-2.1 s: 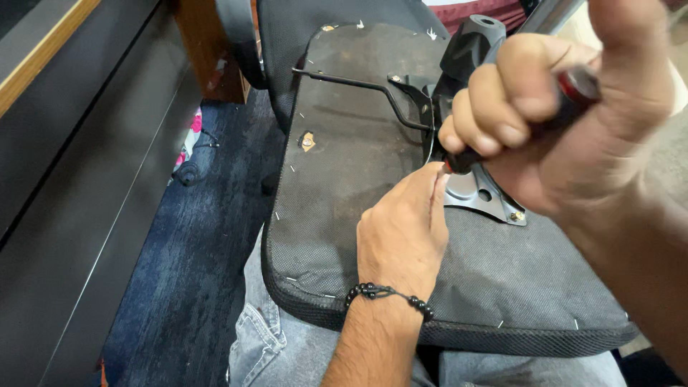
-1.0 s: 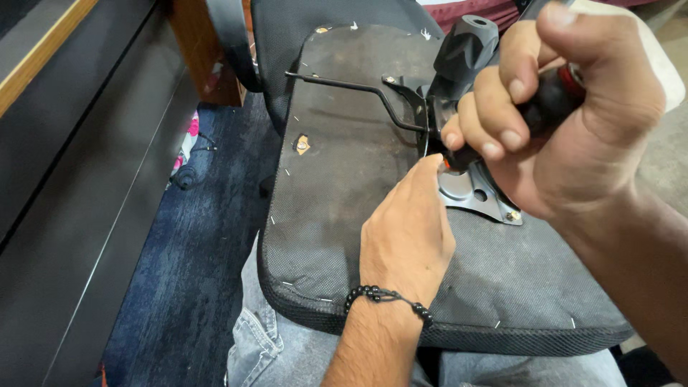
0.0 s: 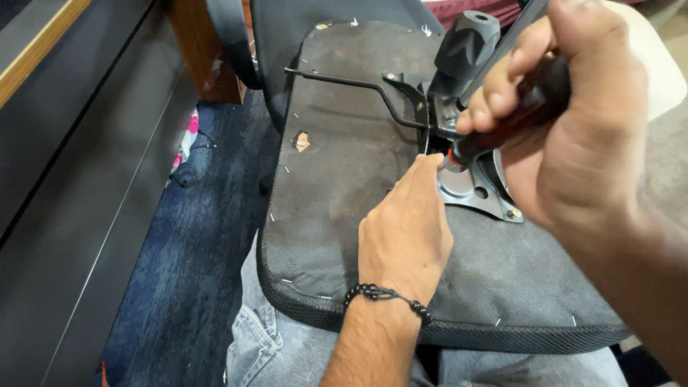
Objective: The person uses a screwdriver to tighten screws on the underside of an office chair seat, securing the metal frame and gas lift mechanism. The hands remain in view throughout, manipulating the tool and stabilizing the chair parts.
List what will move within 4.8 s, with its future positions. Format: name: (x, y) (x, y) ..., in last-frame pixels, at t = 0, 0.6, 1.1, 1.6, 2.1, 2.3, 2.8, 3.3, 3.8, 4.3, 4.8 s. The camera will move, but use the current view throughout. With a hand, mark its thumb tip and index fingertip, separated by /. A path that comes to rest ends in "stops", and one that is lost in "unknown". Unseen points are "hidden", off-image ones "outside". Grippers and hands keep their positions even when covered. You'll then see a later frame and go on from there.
red and black screwdriver: (500, 126) (504, 135) (473, 172) (501, 128) (493, 130) (497, 117) (490, 130) (503, 101) (496, 137) (497, 146) (458, 99)
left hand: (434, 187)/(436, 162) (446, 176)/(416, 180) (446, 191)/(431, 189) (446, 177)/(431, 140) (443, 171)/(442, 155) (446, 168)/(442, 158) (452, 171)/(437, 166) (445, 163)/(433, 165) (449, 176)/(436, 175) (443, 180)/(432, 177) (438, 173)/(428, 171)
right hand: (627, 31)/(559, 109) (653, 41)/(575, 116) (590, 52)/(590, 173) (598, 7)/(561, 116) (587, 16)/(560, 105) (582, 31)/(541, 89) (597, 24)/(558, 98) (609, 30)/(549, 63) (636, 3)/(587, 100) (619, 14)/(577, 92) (524, 24)/(486, 28)

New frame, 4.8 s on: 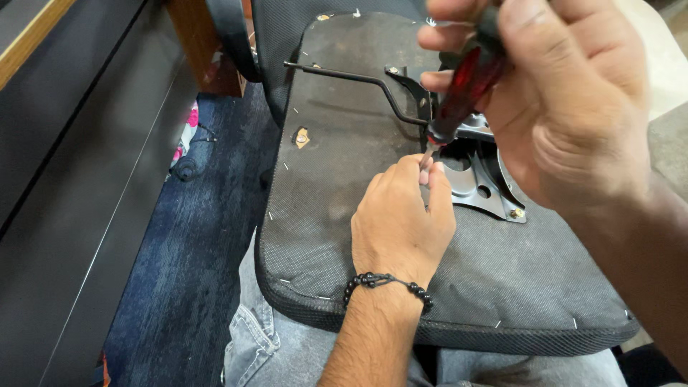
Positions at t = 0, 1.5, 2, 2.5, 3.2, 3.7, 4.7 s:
red and black screwdriver: (460, 95) (488, 89) (464, 91) (489, 92) (517, 127) (494, 89) (486, 87)
right hand: (530, 14)/(491, 19) (586, 10)/(526, 43) (543, 24)/(498, 30) (588, 1)/(517, 66) (567, 3)/(565, 123) (622, 10)/(538, 60) outside/(489, 62)

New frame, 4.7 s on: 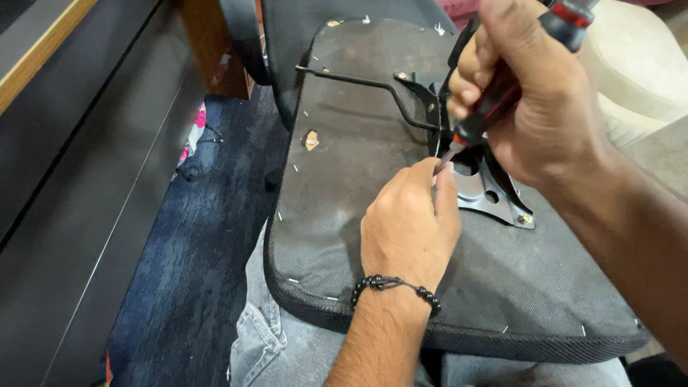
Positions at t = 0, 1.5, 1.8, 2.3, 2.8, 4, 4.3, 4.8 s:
red and black screwdriver: (497, 97) (482, 100) (488, 98) (509, 97) (513, 118) (498, 91) (522, 109) (502, 113)
right hand: (510, 8)/(499, 73) (560, 41)/(515, 59) (550, 28)/(532, 32) (594, 16)/(528, 38) (529, 53)/(549, 50) (496, 100)/(497, 57) (462, 109)/(471, 103) (503, 76)/(516, 60)

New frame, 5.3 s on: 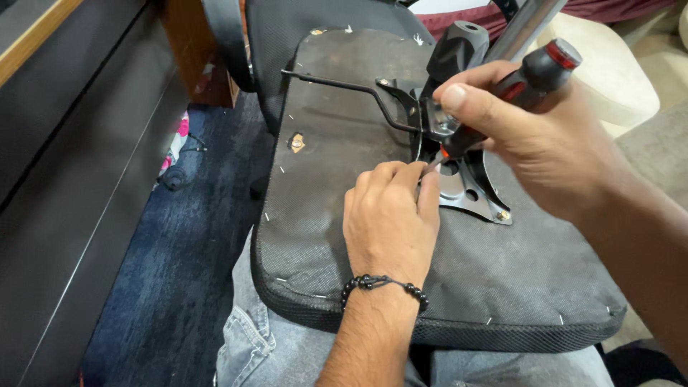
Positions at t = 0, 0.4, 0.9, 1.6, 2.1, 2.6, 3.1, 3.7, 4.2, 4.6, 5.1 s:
red and black screwdriver: (497, 110) (486, 105) (486, 114) (488, 108) (505, 117) (494, 102) (490, 106) (489, 105) (494, 122) (493, 122) (474, 116)
left hand: (434, 174)/(423, 170) (435, 174)/(423, 173) (435, 174)/(421, 177) (431, 175)/(419, 174) (435, 175)/(427, 170) (433, 174)/(425, 169) (429, 176)/(420, 174) (427, 179)/(416, 176) stops
right hand: (458, 99)/(447, 88) (538, 63)/(505, 30) (512, 67)/(483, 65) (467, 119)/(442, 104) (448, 127)/(451, 125) (448, 123)/(442, 127) (452, 135)/(442, 124) (476, 134)/(450, 110) (504, 138)/(476, 108) (487, 142)/(474, 113) (481, 141)/(454, 111)

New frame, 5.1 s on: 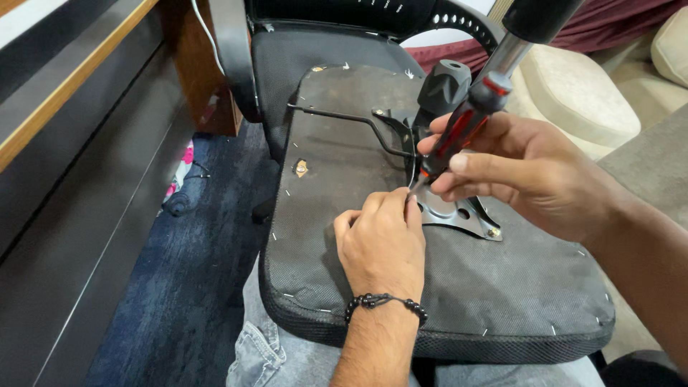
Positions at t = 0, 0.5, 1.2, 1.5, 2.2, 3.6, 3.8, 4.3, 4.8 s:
red and black screwdriver: (454, 138) (464, 141) (465, 142) (462, 139) (461, 121) (478, 135) (462, 135) (459, 137) (466, 147)
right hand: (460, 160)/(437, 134) (465, 158)/(449, 144) (453, 165)/(443, 143) (454, 161)/(439, 144) (437, 139)/(444, 143) (473, 136)/(463, 127) (495, 138)/(472, 107) (456, 164)/(454, 142) (439, 171)/(447, 162)

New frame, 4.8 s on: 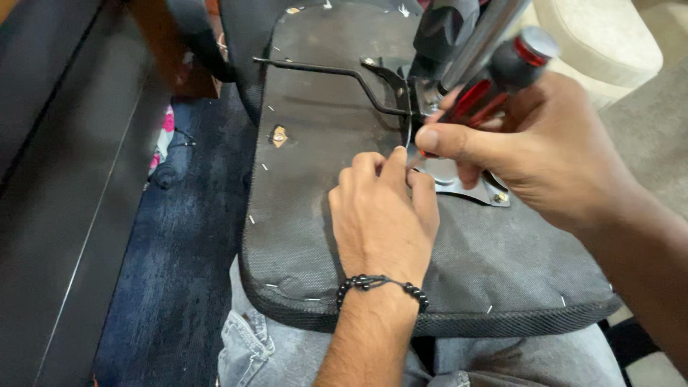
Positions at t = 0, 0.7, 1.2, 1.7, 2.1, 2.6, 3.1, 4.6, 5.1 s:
red and black screwdriver: (473, 105) (453, 84) (457, 90) (458, 82) (455, 85) (463, 94) (476, 93) (444, 91) (478, 138)
left hand: (418, 171)/(403, 150) (412, 161)/(402, 151) (411, 162)/(403, 152) (413, 160)/(402, 153) (413, 158)/(403, 156) (412, 164)/(400, 154) (412, 161)/(403, 160) (409, 163)/(404, 160) (426, 172)/(399, 177)
right hand: (439, 137)/(449, 126) (424, 119)/(431, 100) (450, 79)/(446, 43) (503, 52)/(453, 59) (614, 37)/(482, 25) (541, 22)/(506, 30) outside/(532, 30) outside/(486, 67) (442, 28)/(463, 79)

